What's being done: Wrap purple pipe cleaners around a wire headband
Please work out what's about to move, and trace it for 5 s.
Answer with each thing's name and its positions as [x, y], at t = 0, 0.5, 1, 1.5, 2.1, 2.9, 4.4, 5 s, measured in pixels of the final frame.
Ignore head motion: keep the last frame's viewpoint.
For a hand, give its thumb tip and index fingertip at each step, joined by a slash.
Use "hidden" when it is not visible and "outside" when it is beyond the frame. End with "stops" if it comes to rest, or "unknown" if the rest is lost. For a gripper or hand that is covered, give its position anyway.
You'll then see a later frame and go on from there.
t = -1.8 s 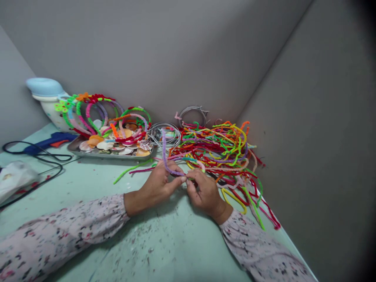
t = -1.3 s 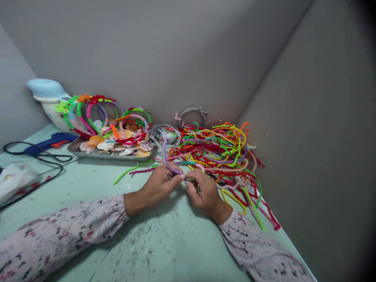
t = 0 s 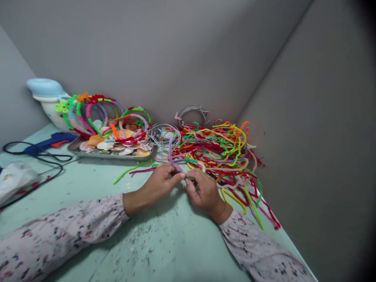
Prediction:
purple pipe cleaner: [171, 158] [178, 158] [180, 156] [181, 156] [175, 154] stops
partly wrapped wire headband: [192, 161] [192, 158] [192, 156] [192, 156] [193, 152] [193, 152] [193, 146] [193, 145]

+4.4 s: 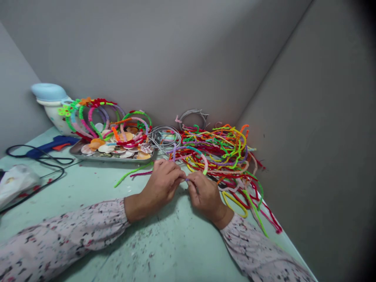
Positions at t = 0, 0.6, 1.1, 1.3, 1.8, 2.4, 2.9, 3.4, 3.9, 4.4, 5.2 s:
purple pipe cleaner: [175, 156] [175, 156] [175, 156] [175, 157] [184, 158] [194, 152] [181, 158] [172, 157] [175, 167] [183, 159] [179, 166]
partly wrapped wire headband: [193, 149] [193, 148] [194, 148] [193, 148] [199, 145] [199, 138] [190, 146] [193, 145] [201, 140] [200, 139] [198, 141]
left hand: [182, 178]/[185, 180] [181, 178]/[185, 179] [181, 178]/[185, 179] [181, 178]/[185, 179] [175, 168]/[175, 161] [180, 177]/[190, 164] [180, 161]/[188, 161] [181, 167]/[177, 162] [172, 156]/[176, 166] [186, 177]/[187, 164] [189, 180]/[193, 180]
right hand: [190, 183]/[186, 181] [190, 183]/[185, 181] [190, 184]/[185, 181] [190, 183]/[185, 181] [197, 179]/[192, 176] [197, 184]/[193, 183] [193, 188]/[188, 187] [195, 186]/[189, 183] [200, 179]/[194, 176] [198, 180]/[193, 178] [194, 184]/[192, 179]

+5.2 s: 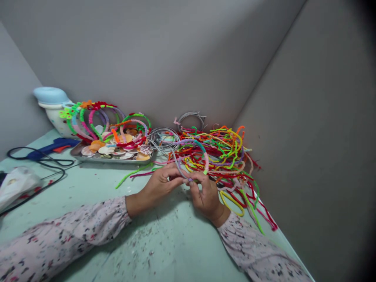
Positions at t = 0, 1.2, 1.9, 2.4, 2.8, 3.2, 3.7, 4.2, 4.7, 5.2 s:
purple pipe cleaner: [178, 166] [184, 176] [183, 178] [177, 186] [175, 186] [171, 190] [171, 188] [173, 186] [180, 178] [180, 175]
partly wrapped wire headband: [196, 143] [199, 140] [200, 139] [195, 143] [196, 140] [195, 141] [194, 140] [199, 138] [208, 136] [219, 134]
dark red pipe cleaner: [143, 175] [143, 175] [143, 175] [157, 182] [170, 188] [182, 193] [181, 193] [180, 193] [177, 192] [168, 205]
left hand: [187, 180]/[191, 179] [185, 175]/[185, 178] [187, 176]/[181, 183] [185, 181]/[182, 187] [184, 182]/[182, 187] [184, 181]/[178, 188] [182, 181]/[177, 187] [184, 177]/[178, 185] [182, 176]/[185, 179] [176, 199]/[189, 195]
right hand: [192, 184]/[190, 179] [193, 181]/[187, 175] [193, 183]/[186, 177] [193, 185]/[185, 181] [192, 187]/[185, 181] [193, 185]/[185, 181] [191, 185]/[183, 180] [194, 181]/[186, 176] [200, 174]/[195, 169] [210, 168]/[208, 162]

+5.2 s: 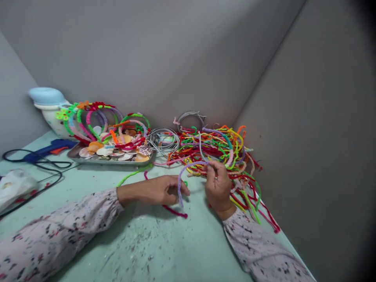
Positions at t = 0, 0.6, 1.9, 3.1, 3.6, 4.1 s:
purple pipe cleaner: [180, 175] [172, 198] [172, 206] [174, 179] [176, 173] [176, 169]
partly wrapped wire headband: [220, 133] [203, 140] [192, 150] stops
dark red pipe cleaner: [167, 208] [137, 174] stops
left hand: [176, 200]/[189, 196] [177, 167]/[177, 164] [183, 181]/[184, 183] [183, 178]/[181, 184] [184, 178]/[177, 188] [184, 179]/[178, 187]
right hand: [211, 168]/[208, 162] [200, 177]/[196, 172] [192, 183]/[186, 180] [191, 185]/[185, 182] [190, 186]/[184, 182] [188, 186]/[184, 184]

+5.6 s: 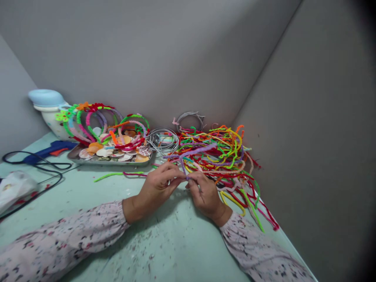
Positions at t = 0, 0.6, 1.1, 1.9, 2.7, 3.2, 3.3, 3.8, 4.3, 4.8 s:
purple pipe cleaner: [188, 154] [191, 158] [182, 148] [175, 154] [176, 155] [178, 157] [178, 157] [183, 181] [187, 184] [185, 190]
partly wrapped wire headband: [192, 161] [193, 162] [193, 156] [195, 147] [196, 148] [196, 147] [196, 147] [195, 150] [194, 152] [189, 154]

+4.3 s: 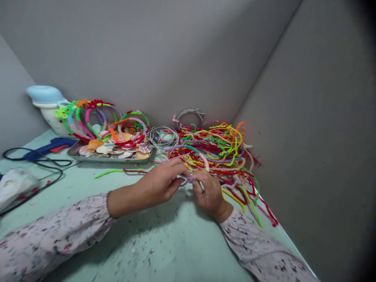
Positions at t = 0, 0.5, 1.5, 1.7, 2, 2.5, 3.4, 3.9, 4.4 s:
purple pipe cleaner: [187, 181] [185, 186] [179, 209] [177, 214] [178, 213] [173, 210] [168, 195] [171, 164] [172, 162]
left hand: [182, 179]/[189, 180] [184, 177]/[189, 177] [187, 181]/[187, 181] [186, 180]/[186, 181] [185, 180]/[185, 180] [186, 180]/[185, 181] [187, 178]/[182, 180] stops

